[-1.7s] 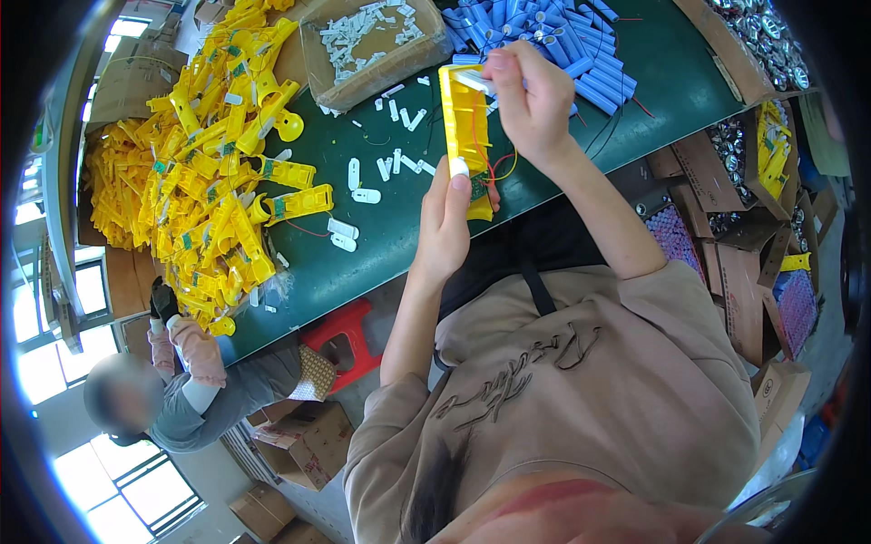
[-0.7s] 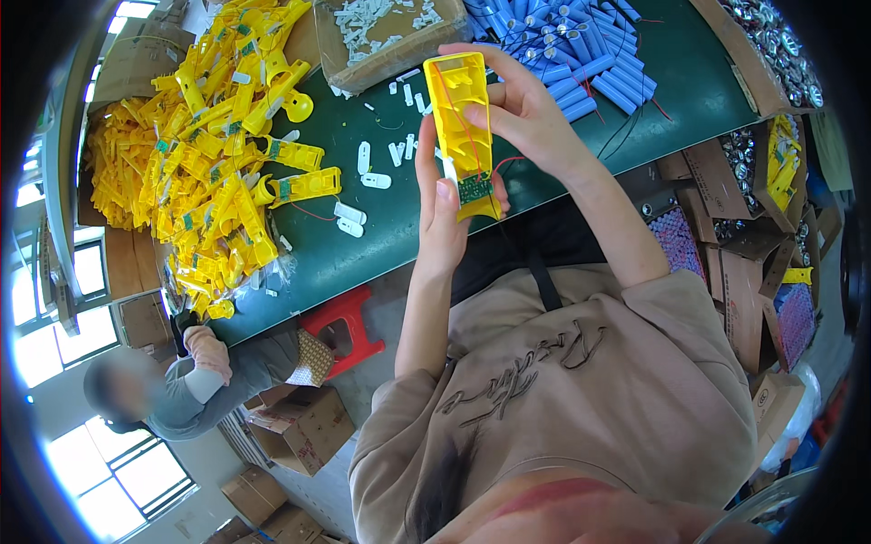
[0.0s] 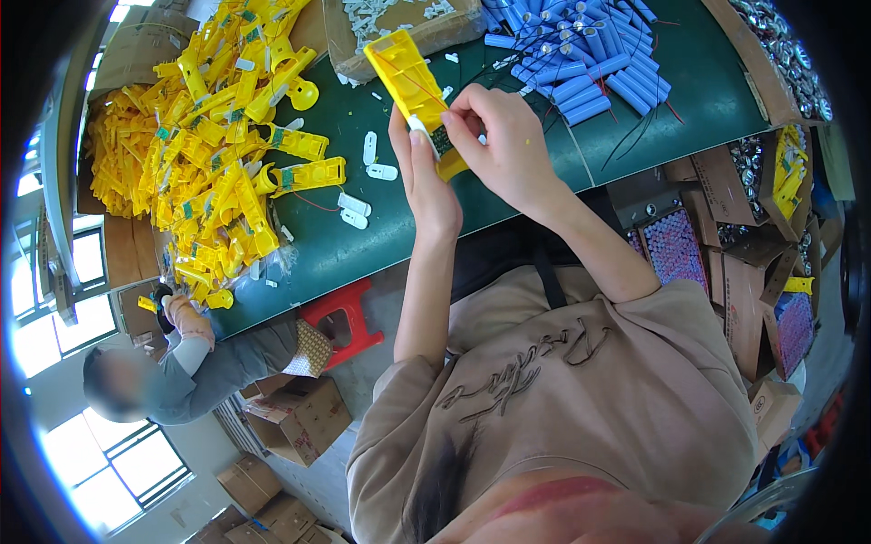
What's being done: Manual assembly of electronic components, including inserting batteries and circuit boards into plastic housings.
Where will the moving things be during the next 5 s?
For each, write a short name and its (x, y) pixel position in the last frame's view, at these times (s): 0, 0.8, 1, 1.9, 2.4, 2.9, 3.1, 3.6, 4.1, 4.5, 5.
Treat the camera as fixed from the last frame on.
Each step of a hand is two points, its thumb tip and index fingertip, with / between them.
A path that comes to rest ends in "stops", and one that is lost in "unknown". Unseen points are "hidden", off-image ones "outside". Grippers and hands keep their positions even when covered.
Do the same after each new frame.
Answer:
yellow plastic housing with circuit board: (412, 98) (402, 87) (405, 90) (437, 101) (429, 102) (353, 106) (333, 99) (338, 108) (360, 107) (365, 104) (369, 106)
blue cylindrical battery: hidden hidden (578, 114) (448, 102) (431, 92) (349, 93) (327, 90) (336, 99) (374, 116) (378, 107) (381, 103)
small white plastic clip: hidden hidden hidden hidden hidden hidden hidden (345, 20) (348, 78) (356, 63) (356, 58)
left hand: (415, 129)/(405, 96) (413, 108)/(399, 84) (417, 115)/(403, 89) (465, 135)/(438, 99) (445, 129)/(423, 98) (351, 127)/(351, 103) (334, 119)/(337, 99) (343, 127)/(338, 104) (371, 154)/(335, 119) (382, 146)/(347, 112) (383, 142)/(356, 108)
right hand: (448, 120)/(462, 121) (555, 121)/(547, 110) (591, 117)/(586, 104) (434, 96)/(442, 74) (415, 90)/(426, 73) (414, 4)/outside (391, 16)/(392, 11) (349, 27)/(357, 20) (358, 78)/(338, 68) (369, 62)/(342, 58) (367, 52)/(349, 51)

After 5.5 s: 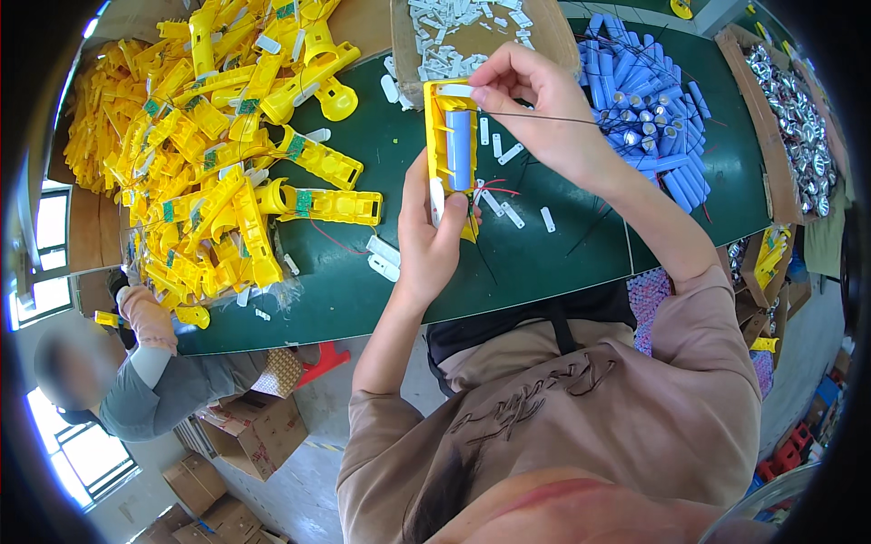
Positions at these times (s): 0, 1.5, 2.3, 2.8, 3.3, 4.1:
yellow plastic housing with circuit board: (452, 154) (511, 130) (514, 134) (496, 82) outside outside
blue cylindrical battery: (459, 148) (502, 112) (508, 124) (481, 66) outside outside
small white plastic clip: (457, 91) (507, 49) (507, 59) (468, 10) hidden hidden
yellow plastic housing with circuit board: (309, 82) (309, 82) (309, 82) (309, 82) (337, 55) (266, 65)
left hand: (456, 194)/(436, 147) (504, 165)/(491, 116) (505, 174)/(492, 124) (505, 104)/(478, 60) (326, 76)/(310, 65) (266, 93)/(261, 70)
right hand: (471, 100)/(469, 85) (501, 98)/(481, 44) (518, 61)/(487, 51) (503, 52)/(480, 22) outside outside

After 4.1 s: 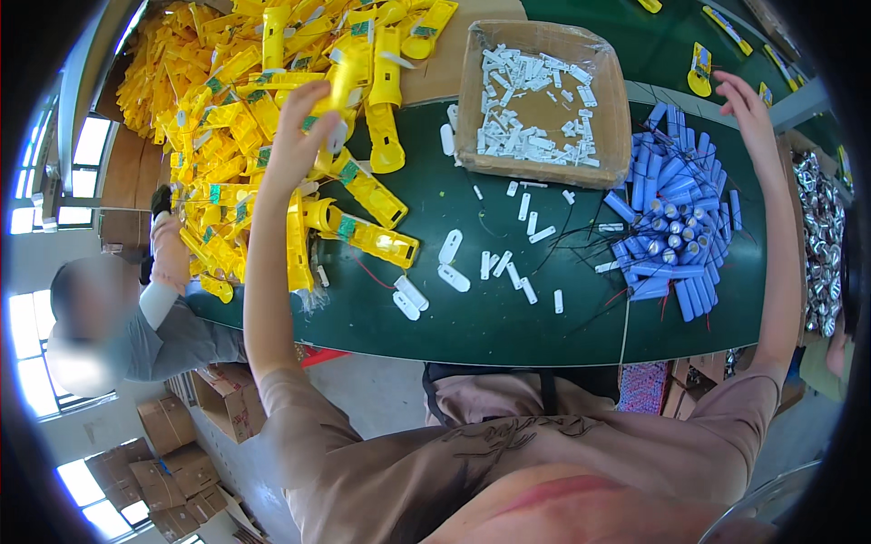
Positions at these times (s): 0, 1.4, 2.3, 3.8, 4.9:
yellow plastic housing with circuit board: (340, 86) (391, 117) (585, 232) (633, 347) (615, 310)
left hand: (335, 114)/(334, 88) (380, 142)/(431, 123) (537, 229)/(565, 226) (580, 297)/(596, 302) (579, 282)/(599, 251)
right hand: (722, 85)/(712, 75) (528, 176)/(513, 128) (654, 321)/(624, 302) (635, 318)/(658, 284) (604, 288)/(608, 281)

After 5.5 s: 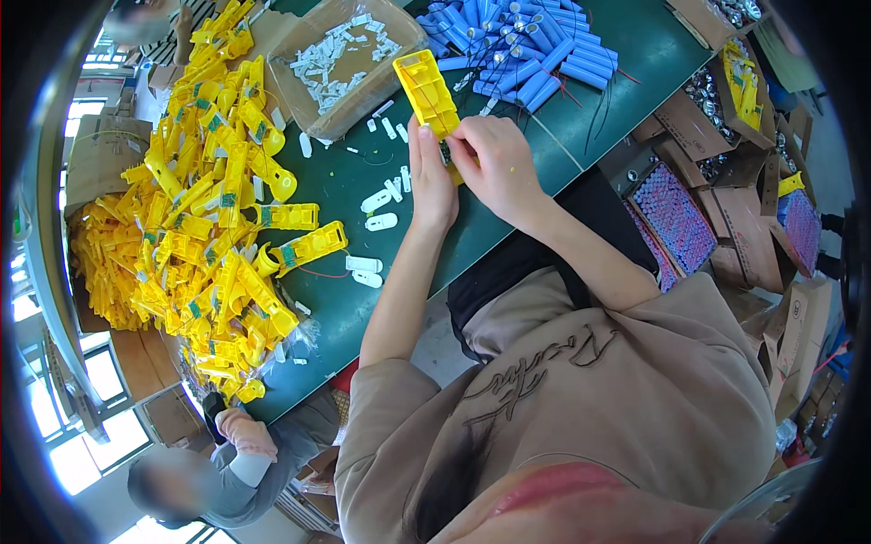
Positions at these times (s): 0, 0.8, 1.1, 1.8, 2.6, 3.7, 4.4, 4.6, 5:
yellow plastic housing with circuit board: (430, 106) (431, 111) (429, 112) (439, 105) (372, 117) (330, 144) (333, 146) (340, 142) (344, 143)
blue cylindrical battery: hidden (540, 99) (528, 108) (450, 100) (371, 106) (330, 138) (340, 149) (346, 142) (342, 138)
left hand: (422, 128)/(431, 105) (436, 132)/(427, 104) (435, 132)/(428, 104) (458, 133)/(442, 100) (395, 135)/(390, 115) (360, 162)/(348, 142) (372, 170)/(347, 148) (377, 167)/(350, 146) (381, 162)/(360, 137)
right hand: (455, 143)/(464, 145) (557, 105)/(545, 91) (537, 111)/(528, 97) (443, 95)/(446, 71) (450, 30)/(441, 13) (391, 40)/(379, 44) (345, 90)/(329, 94) (338, 97)/(329, 95) (337, 93)/(331, 92)

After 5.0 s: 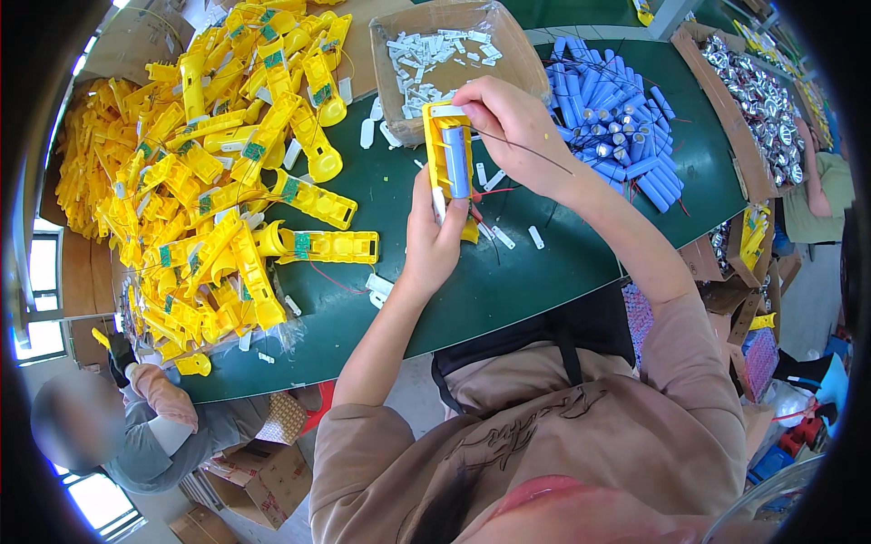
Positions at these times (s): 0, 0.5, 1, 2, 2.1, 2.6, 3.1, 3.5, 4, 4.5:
yellow plastic housing with circuit board: (449, 166) (468, 179) (479, 180) outside outside (607, 12) (607, 12) (607, 12) (607, 12) hidden
blue cylindrical battery: (456, 162) (472, 170) (480, 170) outside outside (607, 4) (607, 4) (607, 4) (607, 4) hidden
small white plastic clip: (448, 110) (461, 117) (471, 117) hidden hidden hidden hidden hidden hidden hidden
yellow plastic housing with circuit board: (276, 69) (276, 69) (276, 69) (276, 69) (276, 64) (279, 42) (362, 57) (329, 147) (322, 173) (506, 199)
left hand: (461, 197)/(447, 160) (469, 208)/(468, 172) (477, 206)/(476, 174) (327, 99)/(306, 82) (319, 90)/(290, 89) (307, 67)/(269, 62) (415, 68)/(388, 52) (302, 162)/(339, 122) (304, 182)/(323, 156) (492, 204)/(503, 185)
right hand: (467, 109)/(461, 104) (458, 121)/(456, 111) (460, 119)/(434, 117) outside outside outside (445, 148)/(411, 132) (437, 249)/(420, 220) (480, 223)/(449, 222) (561, 160)/(549, 186)

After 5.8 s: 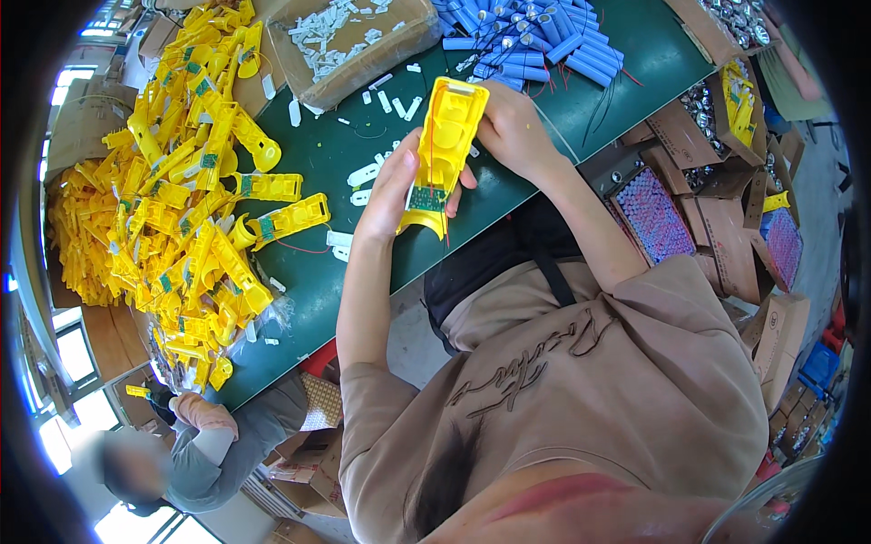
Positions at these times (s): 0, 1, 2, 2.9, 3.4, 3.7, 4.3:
yellow plastic housing with circuit board: (441, 152) (438, 114) (382, 112) (379, 114) (404, 110) stops
blue cylindrical battery: (502, 82) (502, 82) (502, 82) (461, 114) (417, 108) (416, 103) (406, 101)
left hand: (407, 149)/(452, 145) (435, 138)/(424, 105) (394, 129)/(375, 104) (391, 128)/(368, 99) (418, 132)/(395, 98) stops
right hand: (470, 108)/(463, 94) (446, 118)/(449, 121) (412, 154)/(415, 146) (471, 112)/(444, 82) (422, 108)/(410, 75) (416, 96)/(414, 67) (402, 89)/(411, 41)

